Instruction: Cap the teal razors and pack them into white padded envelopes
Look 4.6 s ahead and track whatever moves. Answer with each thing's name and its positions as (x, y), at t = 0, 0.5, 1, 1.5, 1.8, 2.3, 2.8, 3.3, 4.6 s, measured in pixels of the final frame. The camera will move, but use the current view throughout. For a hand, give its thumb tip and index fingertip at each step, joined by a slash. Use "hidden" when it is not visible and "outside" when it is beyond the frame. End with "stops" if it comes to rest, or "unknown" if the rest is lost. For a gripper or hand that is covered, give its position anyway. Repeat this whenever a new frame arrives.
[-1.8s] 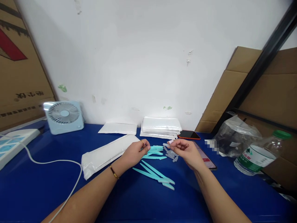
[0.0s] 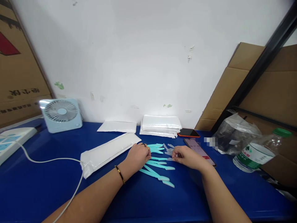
left hand: (150, 156)/(149, 159) (149, 155)/(149, 158) (153, 158)/(152, 155) (147, 151)/(146, 151) (148, 151)/(146, 151) (152, 155)/(150, 156) (147, 152)/(146, 152) (146, 153)/(145, 154) (157, 162)/(155, 155)
right hand: (175, 159)/(174, 161) (173, 158)/(172, 161) (172, 158)/(171, 160) (169, 153)/(167, 155) (167, 152)/(166, 154) (165, 156)/(164, 159) (173, 153)/(172, 152) (173, 155)/(171, 157) (166, 153)/(167, 157)

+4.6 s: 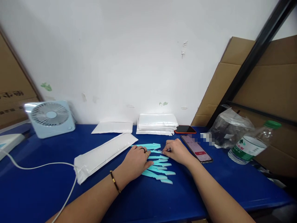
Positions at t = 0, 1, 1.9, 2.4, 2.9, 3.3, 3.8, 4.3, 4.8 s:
left hand: (155, 162)/(152, 154) (156, 168)/(155, 163) (157, 170)/(156, 156) (158, 176)/(158, 158) (155, 168)/(154, 151) (158, 174)/(157, 155) (158, 172)/(156, 151) (158, 174)/(156, 153) (158, 176)/(157, 154)
right hand: (164, 152)/(165, 155) (162, 154)/(162, 156) (175, 151)/(174, 150) (165, 153)/(163, 154) (173, 146)/(170, 147) (167, 151)/(166, 151) (172, 145)/(167, 142) (166, 148)/(164, 149) (162, 151)/(160, 151)

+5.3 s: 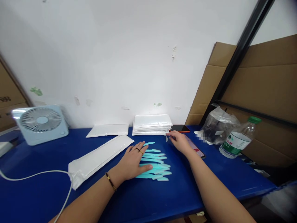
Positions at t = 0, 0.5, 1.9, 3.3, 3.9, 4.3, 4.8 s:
clear plastic razor cap: (167, 138) (165, 142) (163, 146) (170, 139) (165, 142) (158, 145) hidden
right hand: (169, 139)/(164, 136) (166, 142)/(163, 141) (165, 147)/(162, 148) (170, 141)/(168, 139) (167, 142)/(164, 140) (162, 145)/(159, 145) (157, 149)/(155, 142)

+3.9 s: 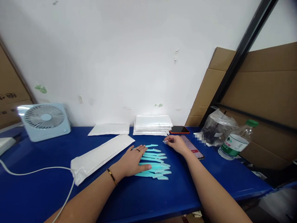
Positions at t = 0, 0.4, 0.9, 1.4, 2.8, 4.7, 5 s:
bunch of teal razors: (153, 164) (153, 164) (153, 163) (154, 166) (162, 155) (185, 171) (187, 171)
clear plastic razor cap: (165, 142) (158, 145) hidden hidden hidden hidden hidden
left hand: (151, 167)/(149, 148) (151, 167)/(149, 148) (150, 177)/(149, 144) (150, 170)/(150, 165) (165, 155)/(168, 156) unknown
right hand: (168, 142)/(164, 140) (163, 145)/(160, 145) (157, 149)/(155, 142) (159, 171)/(155, 165) (161, 148)/(156, 149) (177, 175)/(183, 180) (180, 176)/(186, 181)

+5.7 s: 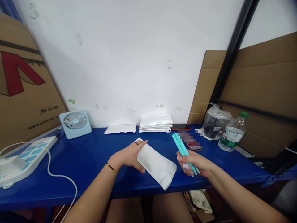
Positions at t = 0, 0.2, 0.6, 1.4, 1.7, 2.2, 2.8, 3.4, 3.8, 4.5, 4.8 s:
white padded envelope: (155, 164) (152, 160) (156, 161) (147, 151) (147, 153) (140, 152) (140, 156) (142, 158) (142, 154) (139, 152) (130, 137)
bunch of teal razors: (185, 154) (195, 153) (198, 151) (176, 146) (173, 150) (166, 143) hidden hidden hidden hidden hidden
left hand: (146, 173)/(148, 141) (149, 191)/(163, 153) (162, 162)/(165, 158) (152, 161)/(156, 138) (159, 161)/(161, 140) (155, 151)/(154, 148) (153, 169)/(160, 149) (145, 170)/(147, 157) (148, 179)/(150, 177) (145, 173)/(148, 174) (137, 157)/(138, 149)
right hand: (178, 158)/(185, 160) (186, 157)/(194, 161) (190, 155)/(197, 158) (185, 144)/(184, 144) (177, 147)/(167, 141) (164, 139)/(159, 130) (169, 156)/(164, 156) (154, 172)/(151, 161) (162, 172)/(162, 170) (153, 176)/(151, 171) (155, 150)/(151, 149)

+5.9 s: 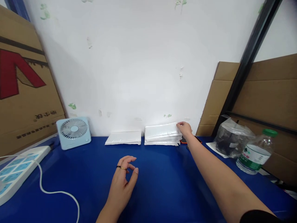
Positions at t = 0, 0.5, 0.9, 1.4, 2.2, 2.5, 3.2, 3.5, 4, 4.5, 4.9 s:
white padded envelope: (162, 129) (165, 143) (163, 141) (161, 138) (155, 141) (139, 146) (98, 174) (99, 170) stops
bunch of teal razors: hidden hidden hidden hidden (176, 153) (173, 156) (164, 169) (167, 173) stops
teal razor: hidden hidden hidden hidden hidden hidden hidden (162, 159) (160, 157) (160, 160) (156, 153)
left hand: (136, 170)/(136, 160) (156, 156)/(154, 134) (155, 146)/(163, 134) (161, 136)/(166, 133) (150, 143)/(157, 136) (136, 150)/(144, 140) (134, 169)/(136, 151) (156, 159)/(155, 156) (152, 156)/(151, 156) (154, 161)/(152, 159) (154, 155)/(152, 152)
right hand: (178, 124)/(178, 125) (174, 132)/(177, 130) (183, 139)/(180, 138) (174, 145)/(172, 145) (174, 144)/(173, 149) (180, 145)/(180, 152) (170, 152)/(172, 160) (177, 165)/(175, 165) (173, 161)/(173, 161) (171, 162)/(171, 161) (178, 157)/(178, 156)

